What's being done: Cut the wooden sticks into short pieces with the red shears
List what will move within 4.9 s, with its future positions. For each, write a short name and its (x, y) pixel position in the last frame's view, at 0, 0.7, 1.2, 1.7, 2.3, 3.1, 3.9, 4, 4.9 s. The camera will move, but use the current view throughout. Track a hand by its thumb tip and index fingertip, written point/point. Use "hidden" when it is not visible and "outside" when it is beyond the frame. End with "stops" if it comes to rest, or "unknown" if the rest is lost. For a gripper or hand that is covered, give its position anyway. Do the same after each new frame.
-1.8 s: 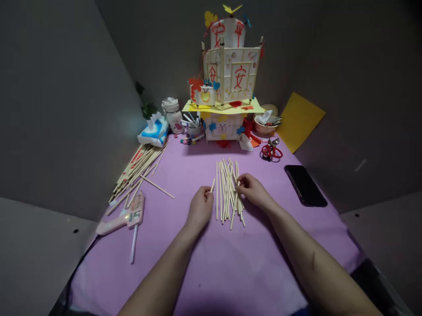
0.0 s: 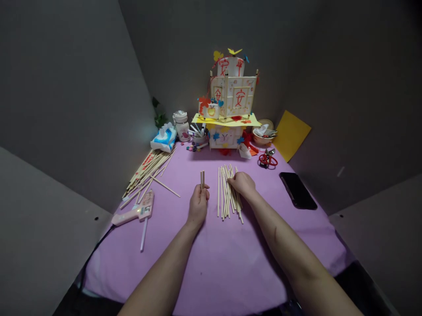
small bunch of wooden sticks: (202, 182) (199, 188) (196, 185) (216, 191) (222, 194) (215, 188) (201, 194) (201, 195) (219, 206)
wooden stick: (230, 187) (224, 171) (238, 169) (249, 185) (250, 184) hidden hidden hidden hidden
wooden stick: hidden hidden hidden hidden (242, 185) (247, 183) (251, 190) (249, 187) (249, 187)
right hand: (230, 180)/(234, 184) (223, 167)/(223, 172) (235, 165)/(236, 166) (244, 181)/(244, 182) (245, 188)/(246, 186) (246, 180)/(243, 184) (249, 183)/(247, 182) (244, 183)/(242, 185) (221, 194)/(222, 196)

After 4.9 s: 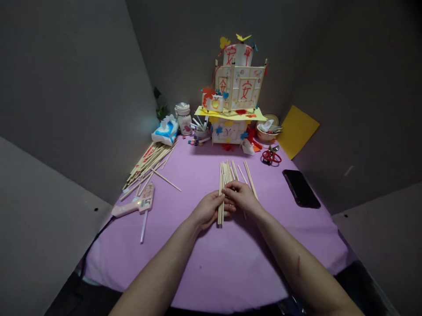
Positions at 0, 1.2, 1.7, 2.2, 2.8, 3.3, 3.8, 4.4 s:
small bunch of wooden sticks: (220, 201) hidden hidden (203, 180) (204, 180) (204, 180) (213, 184) (212, 181)
right hand: (223, 190)/(223, 192) (214, 198)/(213, 192) (214, 202)/(215, 191) (221, 196)/(222, 188) (225, 195)/(226, 193) (230, 193)/(232, 198) (228, 192)/(229, 194) (245, 189)/(241, 185)

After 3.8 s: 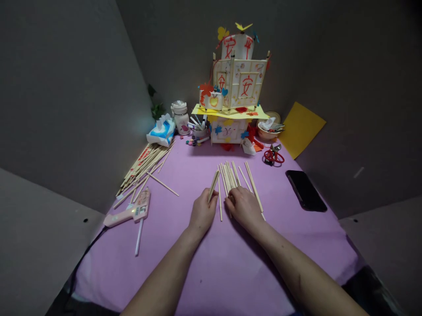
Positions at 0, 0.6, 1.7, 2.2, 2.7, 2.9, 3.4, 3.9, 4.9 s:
small bunch of wooden sticks: (212, 189) (211, 185) (208, 185) (203, 183) (201, 188) (201, 189) (197, 184) (196, 186) (205, 179)
wooden stick: hidden hidden (241, 192) (238, 180) (216, 199) (215, 199) (209, 193) (208, 195) (216, 193)
left hand: (217, 196)/(218, 195) (215, 192)/(219, 196) (213, 190)/(214, 199) (212, 188)/(212, 194) (216, 190)/(214, 191) (216, 191)/(213, 192) (209, 186)/(209, 188) (209, 186)/(209, 187) (216, 184)/(214, 183)
right hand: (228, 197)/(230, 198) (247, 194)/(242, 188) (246, 195)/(243, 194) (243, 195)/(244, 198) (222, 218)/(224, 220) (221, 219)/(222, 219) (219, 222)/(219, 221) (243, 196)/(239, 199) (244, 190)/(241, 190)

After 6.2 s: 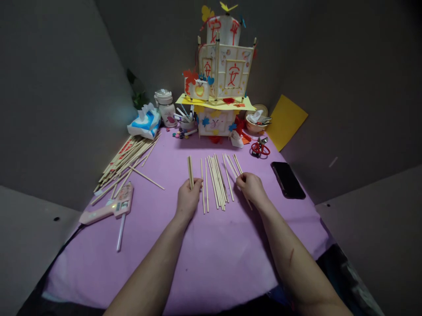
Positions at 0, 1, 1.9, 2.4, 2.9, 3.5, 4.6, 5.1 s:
right hand: (239, 180)/(238, 184) (241, 173)/(241, 174) (233, 180)/(234, 181) (220, 178)/(219, 180) (223, 178)/(222, 180) (223, 178)/(223, 180) (213, 182)/(212, 182) (206, 190)/(204, 184)

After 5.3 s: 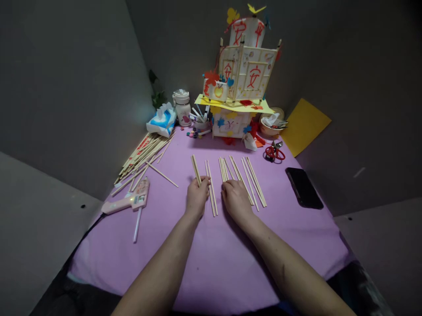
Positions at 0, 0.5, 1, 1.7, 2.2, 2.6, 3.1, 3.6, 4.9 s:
small bunch of wooden sticks: (197, 175) (197, 174) (197, 173) (197, 172) (198, 173) (199, 172) (206, 177) (205, 181) (189, 176)
wooden stick: hidden hidden hidden hidden (257, 180) (258, 179) (226, 195) (225, 189) (237, 180)
left hand: (210, 178)/(209, 179) (210, 178)/(209, 178) (210, 179)/(209, 179) (212, 178)/(209, 178) (212, 178)/(210, 178) (212, 178)/(210, 178) (221, 180)/(221, 181) (209, 175)/(214, 176) (197, 175)/(195, 173)
right hand: (226, 190)/(222, 190) (221, 192)/(216, 190) (227, 187)/(221, 188) (236, 183)/(233, 181) (262, 177)/(260, 176) (259, 179)/(257, 181) (221, 190)/(224, 195) (222, 188)/(223, 191) (234, 178)/(236, 181)

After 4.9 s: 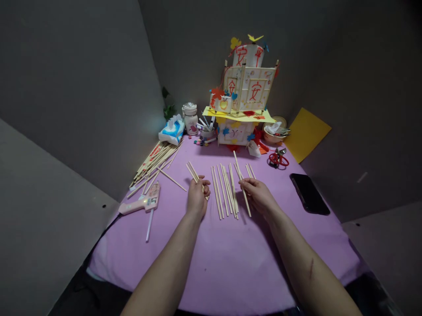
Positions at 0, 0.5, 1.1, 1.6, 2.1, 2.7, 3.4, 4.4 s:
wooden stick: (242, 183) (253, 181) (266, 184) stops
wooden stick: hidden hidden hidden hidden hidden (222, 186) (220, 185) (217, 203)
left hand: (205, 179)/(203, 177) (205, 180)/(203, 177) (201, 182)/(198, 173) (199, 186)/(196, 176) (220, 191)/(219, 187) (218, 191)/(217, 188) (216, 189)/(217, 187) (196, 178)/(196, 175)
right hand: (239, 182)/(241, 185) (251, 178)/(251, 181) (265, 183)/(266, 184) (264, 184)/(266, 186) (234, 185)/(232, 186) (221, 188)/(219, 189) (223, 186)/(222, 188) (217, 201)/(217, 196)

